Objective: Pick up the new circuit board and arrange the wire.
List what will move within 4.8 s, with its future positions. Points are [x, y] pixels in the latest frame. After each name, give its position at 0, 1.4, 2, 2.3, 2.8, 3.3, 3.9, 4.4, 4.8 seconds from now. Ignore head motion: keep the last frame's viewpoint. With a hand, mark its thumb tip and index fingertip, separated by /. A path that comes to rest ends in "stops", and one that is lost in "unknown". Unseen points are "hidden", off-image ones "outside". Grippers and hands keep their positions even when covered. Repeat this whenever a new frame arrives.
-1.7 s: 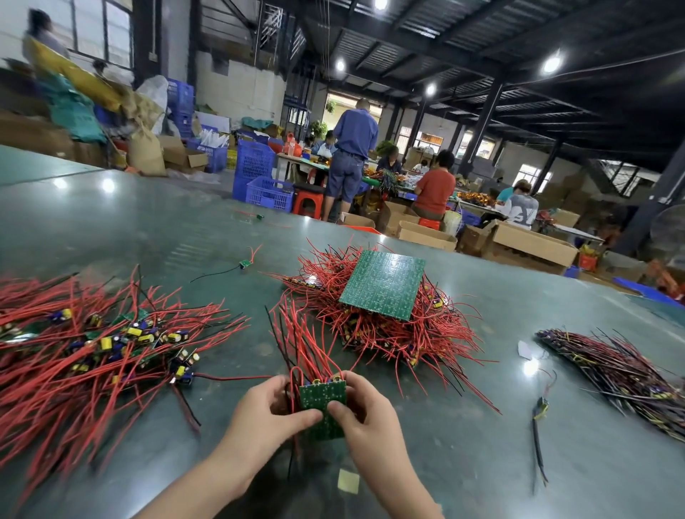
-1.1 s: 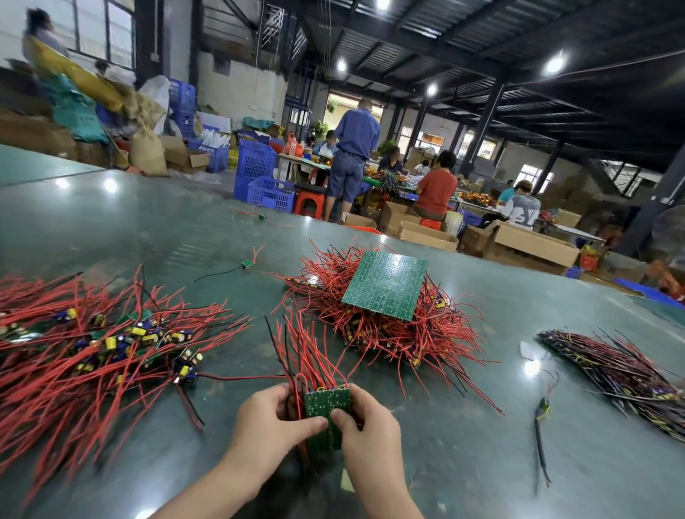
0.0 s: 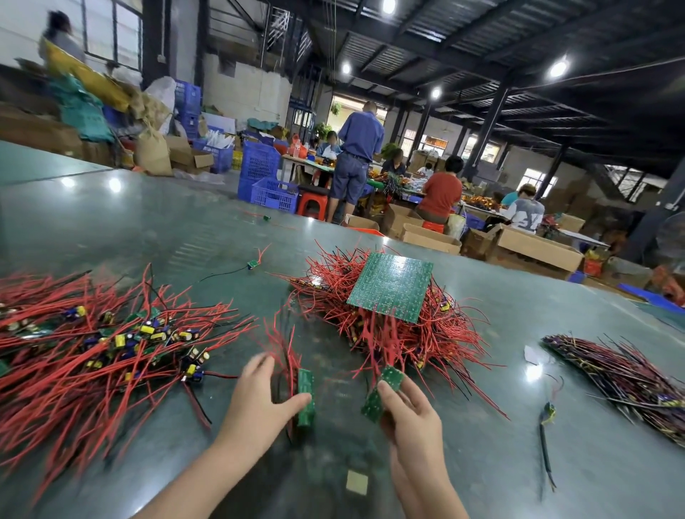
green circuit board strip with red wires: [305, 396] [317, 325] stops
green circuit board strip with red wires: [382, 393] [315, 390] [315, 389] [307, 382] hidden hidden hidden [313, 373] [313, 373]
small circuit module with red and black wires: hidden [346, 388] [347, 384] [369, 374] [368, 380] [327, 382] [335, 391] [334, 385] [383, 378]
left hand: [306, 393]/[271, 354] [334, 404]/[328, 380] [334, 396]/[325, 382] [326, 387]/[314, 373] [353, 398]/[341, 372] [331, 397]/[331, 370] [345, 400]/[338, 389] [320, 394]/[311, 382] [340, 418]/[350, 367]
right hand: [373, 388]/[381, 373] [333, 400]/[339, 397] [336, 395]/[344, 390] [363, 382]/[372, 380] [358, 393]/[359, 374] [338, 393]/[331, 387] [341, 393]/[339, 390] [353, 389]/[359, 381] [387, 373]/[382, 356]

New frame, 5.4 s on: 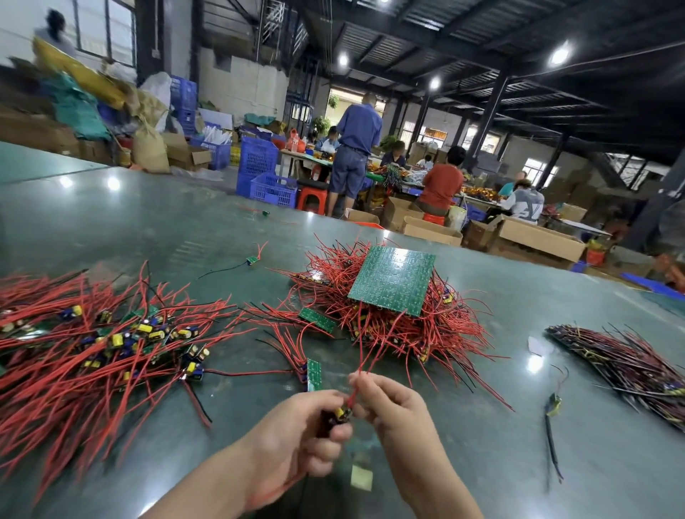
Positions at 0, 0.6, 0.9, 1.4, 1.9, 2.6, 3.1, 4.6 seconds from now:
small circuit module with red and black wires: [339, 414] [312, 413] [313, 411] [316, 408] [312, 406] [309, 409] [307, 406] [319, 369]
left hand: [352, 407]/[362, 414] [335, 401]/[338, 405] [337, 397]/[342, 411] [345, 395]/[350, 403] [340, 391]/[341, 403] [343, 400]/[338, 413] [342, 398]/[337, 410] [323, 389]/[324, 358]
right hand: [346, 382]/[341, 391] [343, 385]/[339, 392] [342, 387]/[341, 391] [350, 381]/[345, 395] [353, 375]/[354, 388] [367, 376]/[367, 382] [389, 367]/[380, 379] [365, 391]/[358, 370]

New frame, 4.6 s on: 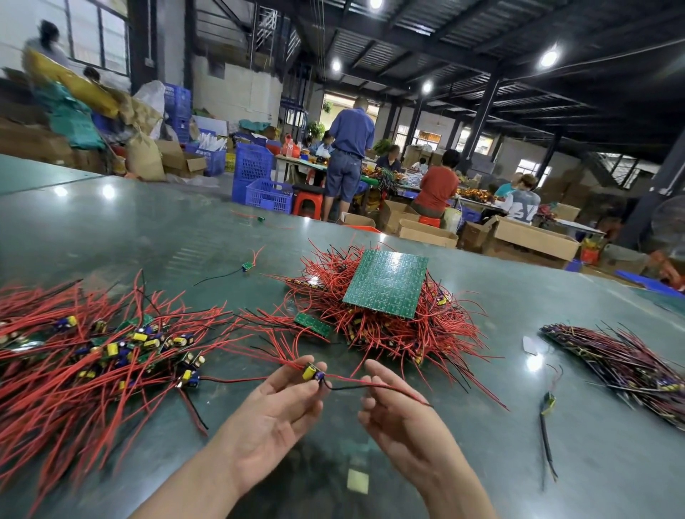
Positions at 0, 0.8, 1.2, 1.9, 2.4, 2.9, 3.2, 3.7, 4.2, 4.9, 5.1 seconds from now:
small circuit module with red and black wires: [314, 373] [349, 407] [345, 434] [332, 426] [322, 421] [300, 410] [304, 414] [300, 409] [289, 406] [292, 411] [298, 409]
left hand: [318, 393]/[318, 363] [346, 397]/[362, 416] [354, 429]/[361, 437] [340, 395]/[339, 423] [340, 391]/[344, 426] [338, 387]/[339, 403] [338, 398]/[342, 410] [344, 393]/[335, 402] [329, 393]/[326, 411] [331, 397]/[325, 419] [336, 400]/[334, 420]
right hand: [359, 394]/[352, 374] [351, 392]/[349, 395] [339, 404]/[330, 403] [356, 376]/[349, 382] [354, 382]/[352, 398] [351, 381]/[346, 390] [358, 380]/[353, 385] [364, 378]/[355, 386] [373, 372]/[364, 374] [381, 373]/[378, 373] [381, 378]/[379, 377]

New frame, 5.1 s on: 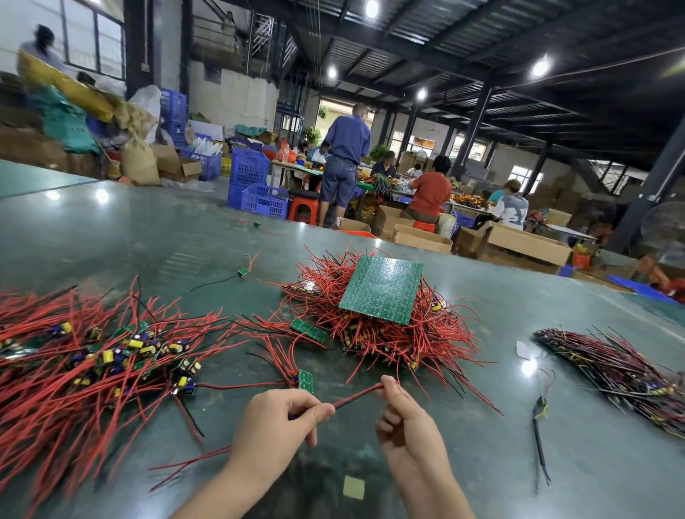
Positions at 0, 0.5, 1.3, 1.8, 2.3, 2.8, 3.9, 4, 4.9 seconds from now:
green circuit board strip with red wires: [305, 382] [305, 382] [305, 382] [305, 382] [305, 382] [305, 382] [311, 358] [328, 367] [327, 379]
small circuit module with red and black wires: [294, 415] [307, 430] [303, 425] [292, 414] [304, 427] hidden [129, 376] stops
left hand: [332, 406]/[330, 425] [315, 402]/[323, 418] [342, 411]/[338, 417] [327, 402]/[327, 405] [331, 429]/[328, 420] [192, 337]/[193, 322] [306, 379]/[312, 360] [316, 384]/[325, 364] [325, 384]/[331, 366]
right hand: [376, 383]/[374, 382] [332, 398]/[328, 408] [330, 396]/[333, 424] [369, 373]/[355, 381] [395, 374]/[386, 379] [401, 379]/[377, 378] [332, 403]/[331, 371] [332, 397]/[338, 359] [339, 402]/[334, 387]

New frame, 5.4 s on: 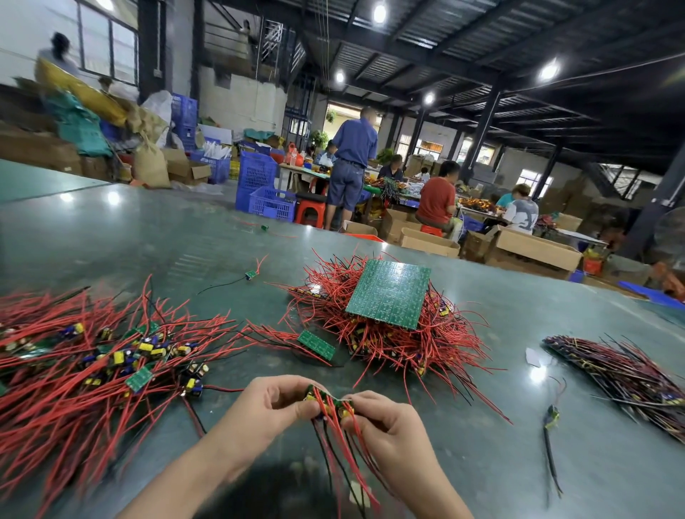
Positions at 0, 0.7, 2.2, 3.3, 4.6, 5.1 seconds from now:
green circuit board strip with red wires: [321, 398] [316, 430] stops
small circuit module with red and black wires: [345, 408] [353, 398] [350, 421] [355, 417] [376, 392] [371, 395]
left hand: [322, 408]/[329, 399] [336, 408]/[341, 393] [360, 431]/[363, 444] [360, 425]/[358, 441] [336, 406]/[335, 433] [314, 415]/[315, 438]
right hand: [339, 419]/[326, 414] [342, 400]/[334, 373] [350, 396]/[362, 414] [380, 381]/[364, 393] [427, 373]/[420, 368] [422, 368]/[422, 363]

